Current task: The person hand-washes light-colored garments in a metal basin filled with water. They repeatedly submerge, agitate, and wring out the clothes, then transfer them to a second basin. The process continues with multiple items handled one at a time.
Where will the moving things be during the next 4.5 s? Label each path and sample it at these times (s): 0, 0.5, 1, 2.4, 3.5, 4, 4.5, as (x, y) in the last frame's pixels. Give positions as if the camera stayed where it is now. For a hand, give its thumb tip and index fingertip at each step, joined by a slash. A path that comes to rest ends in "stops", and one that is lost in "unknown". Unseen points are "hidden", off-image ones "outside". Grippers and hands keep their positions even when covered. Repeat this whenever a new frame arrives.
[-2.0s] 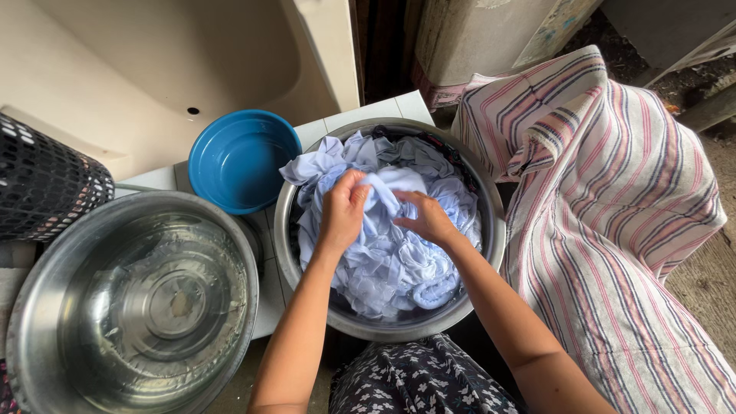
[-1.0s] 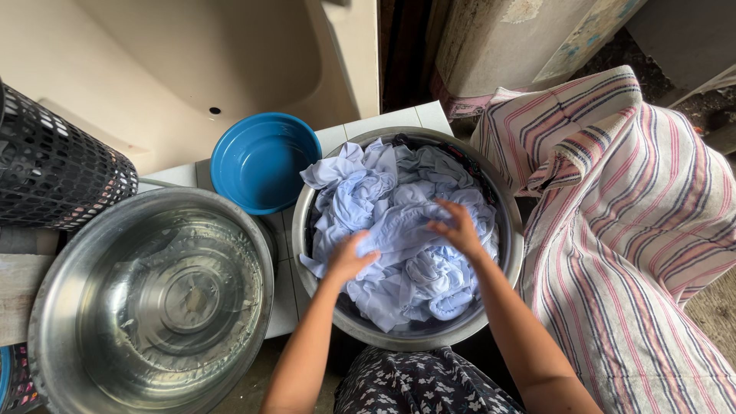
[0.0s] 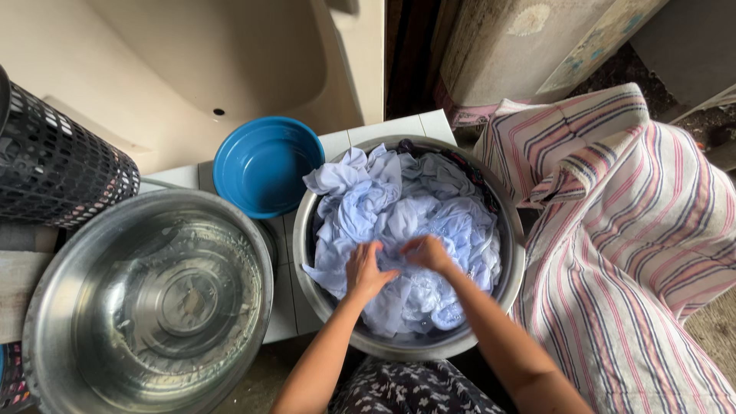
pale lavender-white garment: (399, 247) (423, 232) (413, 234) (396, 260) (397, 246) (394, 245) (418, 236)
left hand: (397, 273)/(381, 245) (394, 228)/(401, 233) (400, 218)/(412, 220) (382, 284)/(376, 258) (392, 215)/(405, 218) (355, 221)/(359, 224) (423, 288)/(406, 235)
right hand: (408, 259)/(402, 252) (458, 192)/(451, 182) (402, 234)/(396, 224) (401, 272)/(395, 258) (394, 256)/(389, 252) (427, 248)/(425, 240) (422, 260)/(449, 219)

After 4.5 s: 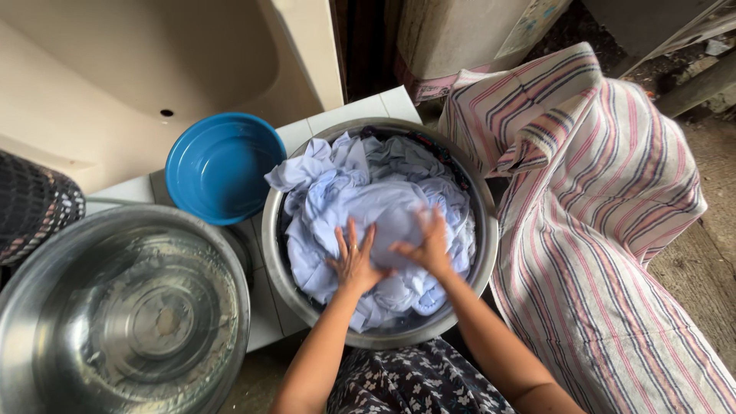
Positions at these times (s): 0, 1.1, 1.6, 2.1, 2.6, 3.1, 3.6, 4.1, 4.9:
pale lavender-white garment: (385, 224) (379, 237) (393, 222) (405, 223) (398, 206) (352, 233) (370, 230) (378, 235) (339, 278)
left hand: (396, 276)/(373, 224) (384, 273)/(359, 238) (409, 242)/(363, 199) (404, 231)/(419, 180) (360, 188)/(366, 158) (291, 249)/(327, 219) (338, 240)/(339, 211) (356, 221)/(378, 216) (362, 253)/(354, 257)
right hand: (392, 249)/(414, 204) (377, 251)/(389, 243) (404, 191)/(416, 194) (437, 219)/(422, 222) (406, 204)/(385, 195) (383, 202)/(362, 200) (406, 191)/(369, 196) (383, 230)/(367, 221) (333, 335)/(328, 320)

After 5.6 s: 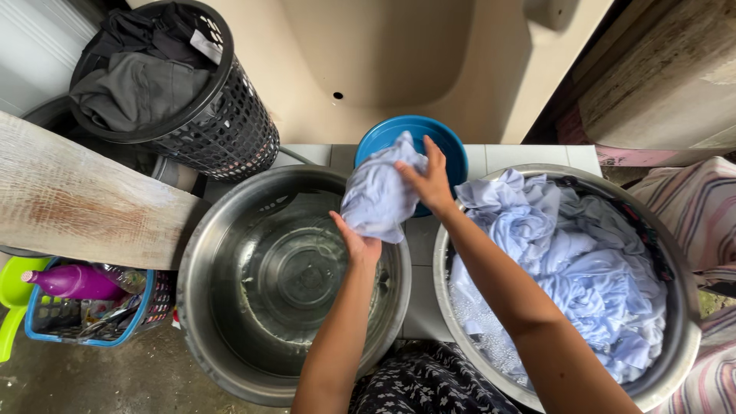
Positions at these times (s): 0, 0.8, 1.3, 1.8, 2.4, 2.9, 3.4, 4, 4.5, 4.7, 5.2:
light blue garment: (587, 276) (587, 276) (587, 276) (560, 292) (593, 266) (581, 284) (561, 296) (596, 287) (578, 285) (553, 290) (545, 292)
left hand: (330, 213)/(355, 196) (361, 218)/(345, 207) (507, 271)/(515, 263) (513, 306)/(514, 291) (537, 263)/(549, 260) (547, 278)/(552, 279) (510, 311)/(509, 305) (543, 285)/(537, 266) (539, 262)/(531, 279) (523, 279)/(516, 287) (508, 287)/(501, 294)
right hand: (400, 171)/(421, 147) (405, 211)/(405, 189) (561, 293)/(580, 271) (522, 316)/(534, 293) (677, 279)/(672, 249) (601, 261)/(608, 267) (540, 313)/(551, 295) (645, 262)/(632, 273) (651, 255)/(648, 244) (561, 282)/(559, 273) (550, 292)/(541, 287)

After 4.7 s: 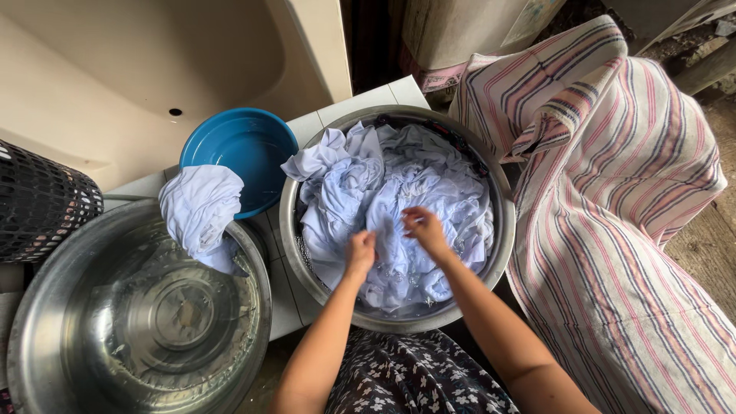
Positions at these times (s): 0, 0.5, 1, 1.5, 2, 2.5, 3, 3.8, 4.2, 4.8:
light blue garment: (403, 230) (398, 234) (407, 234) (409, 231) (398, 226) (394, 228) (401, 228) (410, 235) (409, 244) (398, 243)
left hand: (374, 232)/(375, 241) (369, 244)/(370, 252) (400, 237)/(403, 237) (386, 209)/(400, 209) (343, 213)/(355, 215) (378, 219)/(385, 216) (331, 217)/(337, 215) (397, 256)/(383, 230) (390, 248)/(378, 238) (383, 235)/(379, 227)
right hand: (404, 220)/(403, 212) (399, 233)/(392, 231) (429, 216)/(422, 204) (425, 229)/(422, 222) (448, 211)/(433, 206) (392, 239)/(394, 228) (494, 196)/(492, 199) (407, 260)/(416, 244) (411, 251)/(417, 247) (424, 210)/(423, 210)

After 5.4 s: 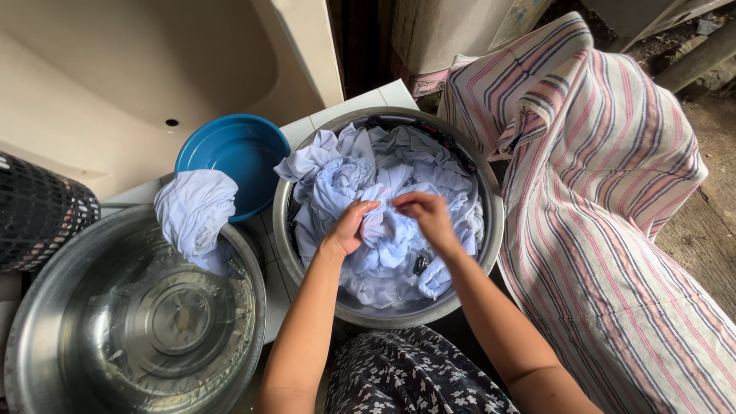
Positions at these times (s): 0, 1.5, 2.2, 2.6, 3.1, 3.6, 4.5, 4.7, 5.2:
light blue garment: (389, 230) (399, 227) (395, 215) (395, 212) (423, 210) (404, 209) (403, 222) (397, 224) (382, 223)
left hand: (374, 199)/(380, 201) (398, 205)/(404, 208) (344, 239)/(335, 239) (357, 252)/(357, 255) (371, 242)/(364, 238) (370, 202)/(393, 204) (345, 229)/(359, 227) (299, 215)/(324, 214) (342, 220)/(353, 220)
right hand: (407, 207)/(396, 202) (378, 233)/(374, 219) (453, 208)/(451, 205) (400, 234)/(403, 239) (471, 155)/(468, 162) (404, 233)/(395, 230) (470, 201)/(463, 198) (496, 187)/(495, 194) (384, 237)/(381, 217)

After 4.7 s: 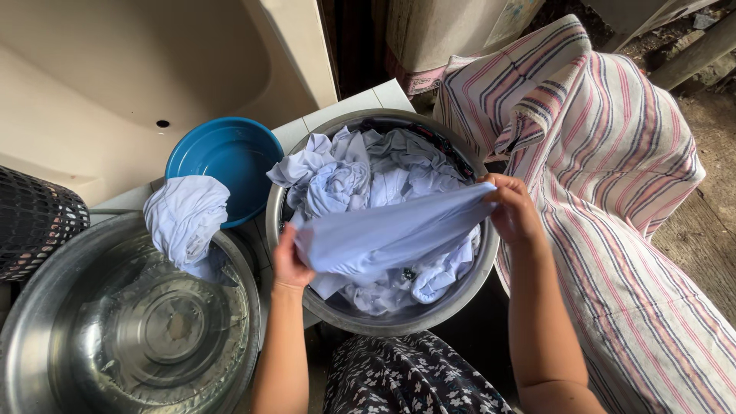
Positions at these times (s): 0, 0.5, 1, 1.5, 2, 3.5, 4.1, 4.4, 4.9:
light blue garment: (391, 233) (376, 230) (376, 236) (377, 240) (370, 250) (389, 236) (381, 250) (385, 247) (379, 257)
left hand: (291, 225)/(317, 223) (335, 228)/(347, 228) (341, 240)/(345, 237) (342, 233)/(355, 229) (347, 230)/(354, 231) (352, 242)/(353, 231) (358, 262)/(351, 256) (383, 231)/(384, 220) (358, 268)/(355, 255)
right hand: (490, 195)/(490, 202) (379, 245)/(375, 224) (390, 190)/(395, 198) (408, 212)/(398, 207) (371, 235)/(363, 232) (422, 204)/(411, 208) (407, 278)/(398, 253) (390, 275)/(402, 265) (381, 248)/(398, 246)

